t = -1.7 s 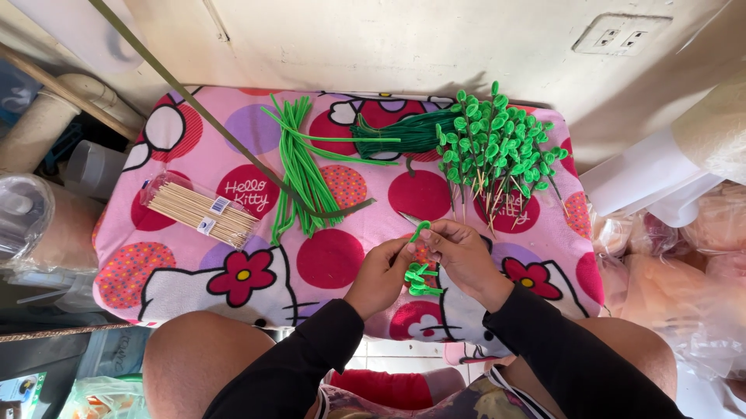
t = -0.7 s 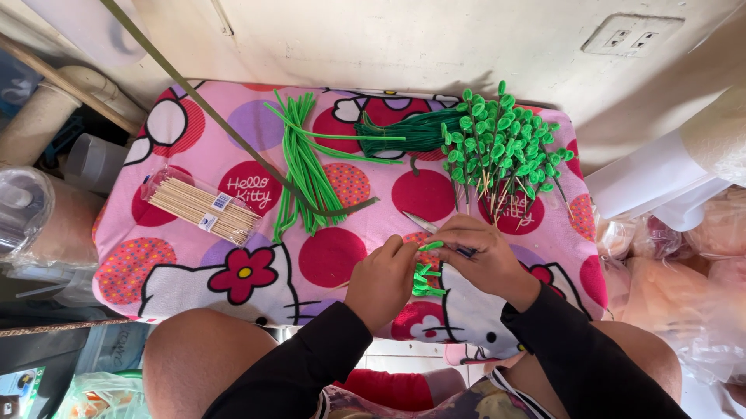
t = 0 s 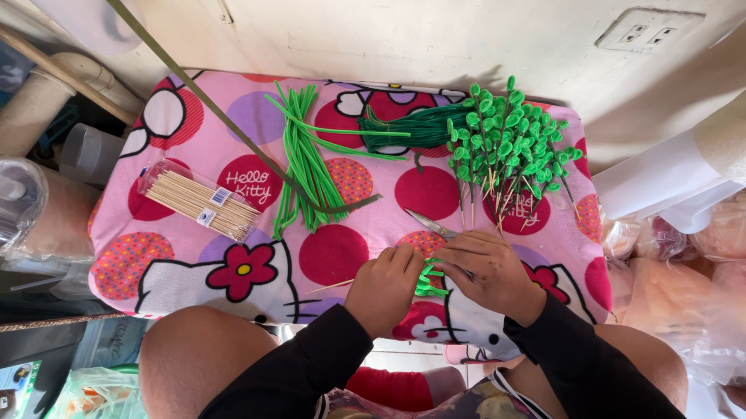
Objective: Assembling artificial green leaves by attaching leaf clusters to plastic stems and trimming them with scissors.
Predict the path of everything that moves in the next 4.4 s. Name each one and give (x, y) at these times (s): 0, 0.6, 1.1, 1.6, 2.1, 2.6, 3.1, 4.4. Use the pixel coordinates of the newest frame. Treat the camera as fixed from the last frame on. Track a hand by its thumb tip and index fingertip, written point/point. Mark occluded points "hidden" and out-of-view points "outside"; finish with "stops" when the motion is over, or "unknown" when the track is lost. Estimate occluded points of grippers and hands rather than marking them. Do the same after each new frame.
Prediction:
wooden skewer with green pipe-cleaner leaf: (430, 262) (424, 266) (424, 257) (417, 244) (345, 185) (376, 214) (332, 184) (413, 249)
long olive-green floral tape strip: (246, 140) (246, 140) (246, 140) (246, 140) (247, 143) (297, 167) (286, 170) (297, 196)
left hand: (410, 272)/(417, 257) (419, 272)/(420, 267) (405, 269)/(414, 258) (388, 261)/(397, 252) (330, 202)/(327, 204) (362, 230)/(361, 230) (301, 210)/(311, 200) (375, 264)/(403, 252)
right hand: (435, 260)/(435, 259) (431, 263)/(429, 261) (425, 258)/(424, 252) (409, 259)/(409, 239) (374, 202)/(380, 198) (459, 283)/(462, 296) (529, 281)/(538, 292) (630, 242)/(642, 261)

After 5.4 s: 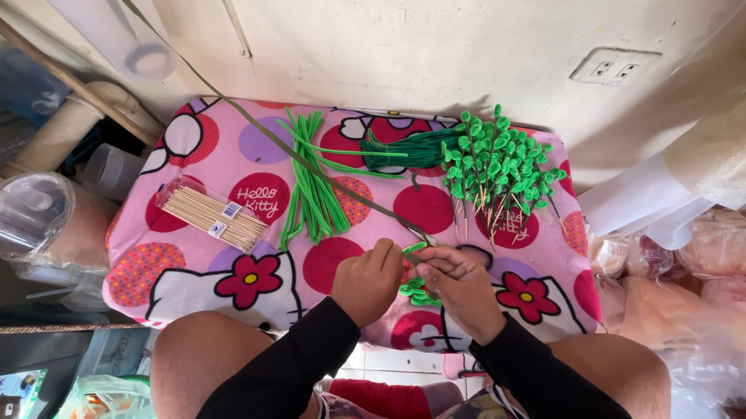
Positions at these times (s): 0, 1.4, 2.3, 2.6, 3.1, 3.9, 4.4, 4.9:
left hand: (396, 258)/(396, 254) (410, 262)/(409, 243) (403, 251)/(407, 254) (404, 257)/(409, 260) (406, 263)/(410, 267) (413, 266)/(417, 266) (412, 264)/(419, 275) (414, 262)/(416, 267)

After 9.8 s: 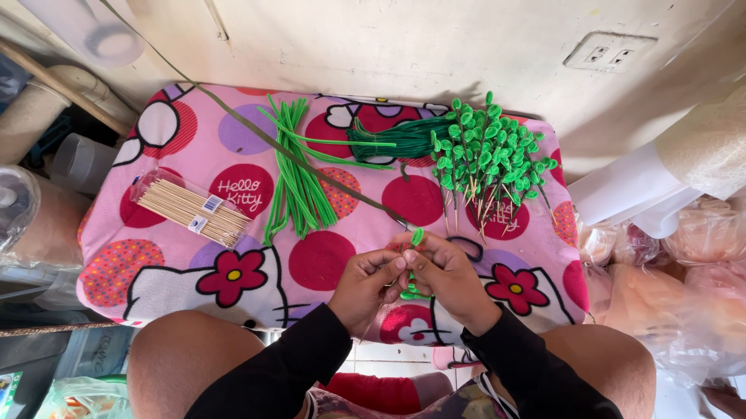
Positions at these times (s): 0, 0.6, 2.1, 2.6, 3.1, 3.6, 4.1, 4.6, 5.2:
wooden skewer with green pipe-cleaner leaf: (416, 239) (413, 232) (401, 222) (400, 219) (402, 222) (407, 242) (428, 252) (431, 243) (414, 249)
left hand: (405, 260)/(412, 262) (403, 256)/(408, 261) (386, 247)/(390, 248) (390, 243)/(399, 254) (396, 258)/(389, 267) (399, 267)/(404, 283) (405, 277)/(403, 282) (408, 280)/(415, 283) (398, 262)/(403, 258)
right hand: (407, 253)/(397, 247) (403, 248)/(399, 254) (411, 252)/(411, 257) (410, 246)/(411, 253) (410, 251)/(412, 259) (407, 260)/(411, 264) (415, 269)/(408, 269) (412, 262)/(414, 270) (401, 269)/(422, 277)

